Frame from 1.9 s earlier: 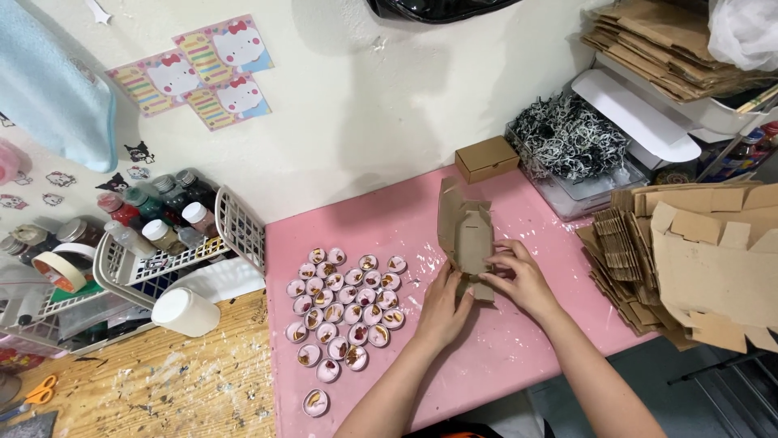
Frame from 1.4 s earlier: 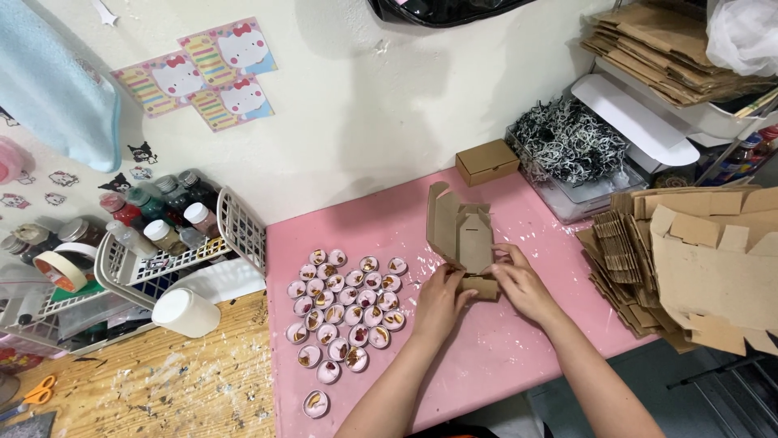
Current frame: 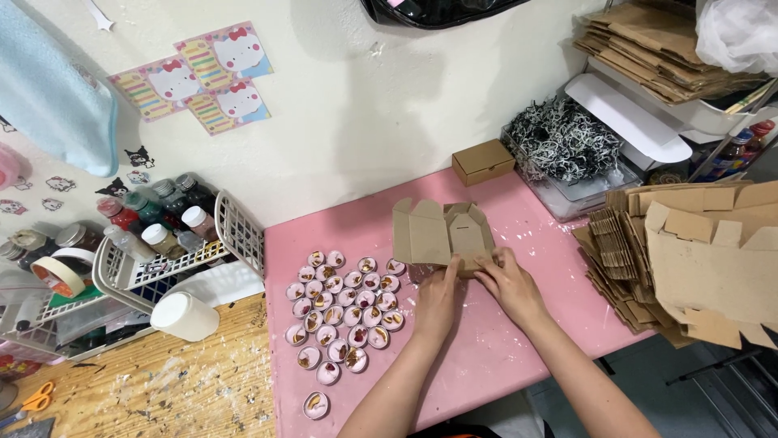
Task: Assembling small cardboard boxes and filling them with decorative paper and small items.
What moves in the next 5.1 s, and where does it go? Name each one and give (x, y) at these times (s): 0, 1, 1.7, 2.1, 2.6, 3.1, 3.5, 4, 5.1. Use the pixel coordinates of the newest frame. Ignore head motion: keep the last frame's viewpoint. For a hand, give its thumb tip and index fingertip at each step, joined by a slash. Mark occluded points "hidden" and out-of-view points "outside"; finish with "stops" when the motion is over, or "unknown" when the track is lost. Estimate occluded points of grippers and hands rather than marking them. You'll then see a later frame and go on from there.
brown cardboard mailer box: (455, 241) (459, 241) (474, 260) (470, 260) (466, 263) (467, 263) (475, 252) stops
left hand: (457, 284)/(454, 255) (464, 284)/(460, 268) (484, 308)/(451, 293) (474, 309)/(454, 277) (480, 308)/(451, 257) (479, 307)/(452, 256) (460, 278)/(440, 251) (502, 275)/(492, 256) (579, 153)/(583, 136)
right hand: (478, 276)/(479, 259) (471, 281)/(477, 275) (524, 252)/(534, 231) (523, 258)/(530, 238) (497, 269)/(498, 259) (496, 268)/(499, 259) (503, 257)/(511, 262) (574, 172)/(560, 150) (596, 156)/(590, 129)

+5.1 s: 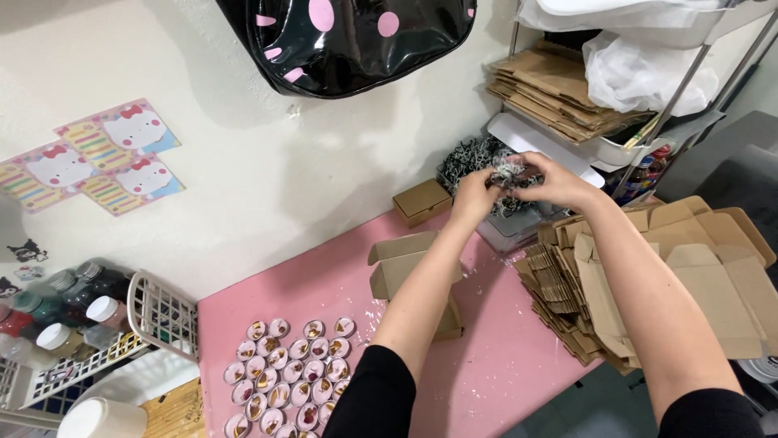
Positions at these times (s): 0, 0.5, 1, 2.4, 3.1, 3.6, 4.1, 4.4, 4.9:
pile of black and white shredded paper: (484, 168) (485, 176) (480, 184) (480, 184) (480, 184) (480, 184) (469, 155) (461, 165) (461, 166)
small clump of shredded paper: (508, 178) (423, 206) (399, 281) (407, 324) (404, 326) (407, 310) (402, 302) stops
left hand: (500, 189)/(502, 172) (425, 201)/(431, 194) (412, 261)/(418, 246) (406, 314)/(410, 286) (408, 302)/(410, 293) (440, 317)/(426, 321) (438, 318)/(425, 323) (439, 316)/(424, 319) (436, 316)/(424, 314)
right hand: (515, 191)/(506, 166) (529, 195)/(523, 190) (426, 283)/(409, 230) (437, 301)/(431, 278) (437, 306)/(428, 307) (493, 206)/(491, 210) (487, 176)/(473, 157) (486, 213)/(470, 186) (502, 205)/(492, 199)

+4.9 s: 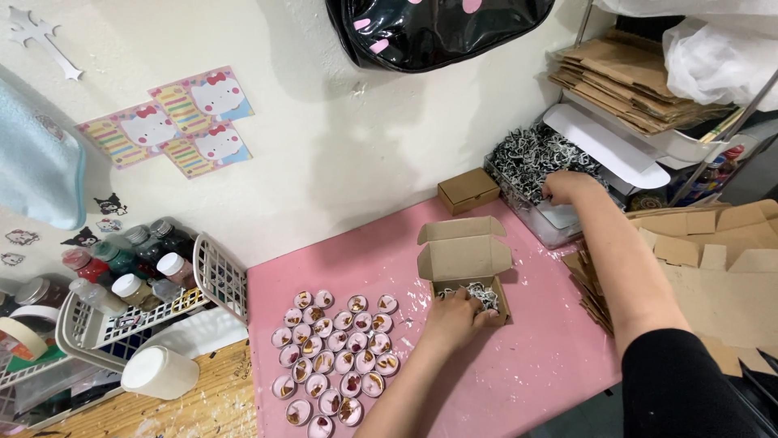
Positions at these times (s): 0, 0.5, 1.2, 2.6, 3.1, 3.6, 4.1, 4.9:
brown cardboard mailer box: (467, 279) (464, 279) (471, 286) (473, 299) stops
pile of black and white shredded paper: (540, 162) (554, 189) stops
small clump of shredded paper: (474, 297) (474, 303) (477, 313) (461, 364) stops
small clear plastic bag: hidden hidden hidden (497, 309) (464, 351) (479, 364) (489, 353) (435, 304)
left hand: (491, 314)/(476, 310) (493, 317)/(476, 311) (496, 317)/(483, 309) (473, 298)/(470, 269) (456, 312)/(447, 308) (472, 318)/(478, 321) (469, 327)/(475, 323) (414, 280)/(412, 277)
right hand: (558, 207)/(547, 200) (582, 209)/(570, 201) (558, 216)/(563, 208) (507, 311)/(503, 307) (470, 327)/(462, 295) (497, 327)/(489, 327) (494, 306)/(490, 304) (460, 335)/(455, 336)

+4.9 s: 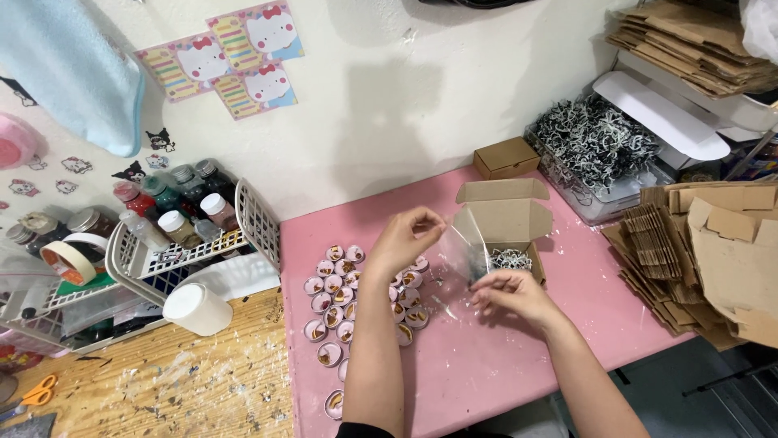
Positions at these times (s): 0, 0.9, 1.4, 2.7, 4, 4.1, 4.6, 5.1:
small clear plastic bag: (462, 255) (436, 230) (455, 241) (503, 306) (507, 228) (510, 232) (507, 236) (492, 259)
pink tealight candle with dried petals: (417, 316) (427, 308) (506, 248) (503, 267) (518, 241) (525, 238) (524, 239) (501, 260)
left hand: (444, 228)/(442, 226) (416, 214)/(413, 211) (434, 228)/(427, 232) (496, 279)/(497, 274) (484, 226)/(476, 212) (485, 231)/(477, 217) (455, 260)/(446, 244) (473, 270)/(453, 241)
right hand: (483, 288)/(478, 289) (429, 325)/(430, 302) (510, 261)/(502, 240) (512, 266)/(500, 253) (527, 248)/(532, 224) (534, 243)/(542, 221) (539, 234)/(553, 218) (508, 257)/(506, 248)

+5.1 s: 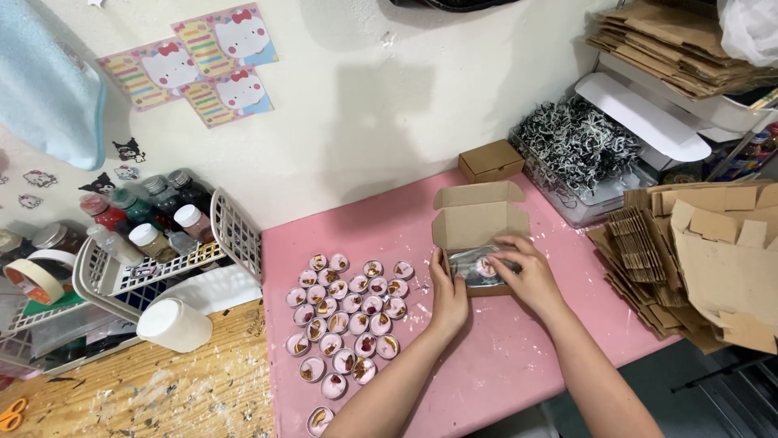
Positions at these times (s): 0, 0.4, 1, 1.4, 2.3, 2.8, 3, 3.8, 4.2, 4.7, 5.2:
left hand: (458, 277)/(436, 248) (467, 276)/(429, 245) (489, 293)/(448, 243) (477, 283)/(443, 238) (468, 269)/(437, 237) (474, 272)/(435, 237) (472, 271)/(430, 235) (465, 269)/(437, 244) (465, 271)/(442, 250) (455, 272)/(423, 242) (471, 279)/(447, 249)
right hand: (493, 262)/(491, 254) (511, 264)/(500, 264) (527, 254)/(528, 231) (515, 267)/(512, 239) (495, 285)/(500, 240) (494, 276)/(506, 235) (497, 271)/(513, 225) (498, 269)/(514, 233) (500, 267)/(514, 252) (501, 269)/(515, 241) (510, 272)/(521, 234)

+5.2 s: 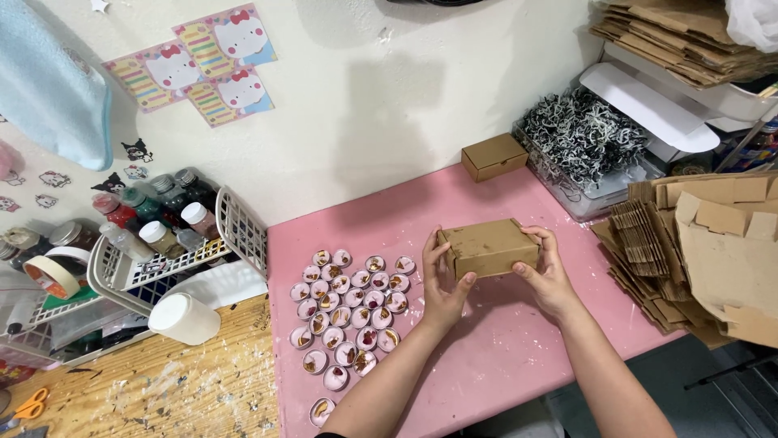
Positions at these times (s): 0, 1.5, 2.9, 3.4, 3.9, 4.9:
brown cardboard mailer box: (489, 248) (453, 206) (446, 174) stops
flat die-cut cardboard box blank: (732, 259) (732, 259) (732, 259) outside outside (481, 246)
left hand: (473, 274)/(449, 243) (442, 227)/(440, 211) (523, 228)/(521, 214) (656, 285)/(658, 241) (647, 227)/(652, 219) (453, 265)/(446, 233)
right hand: (513, 266)/(525, 228) (468, 230)/(475, 197) (524, 196)/(535, 157) (660, 243)/(680, 238) (704, 237)/(707, 223) (500, 297)/(490, 291)

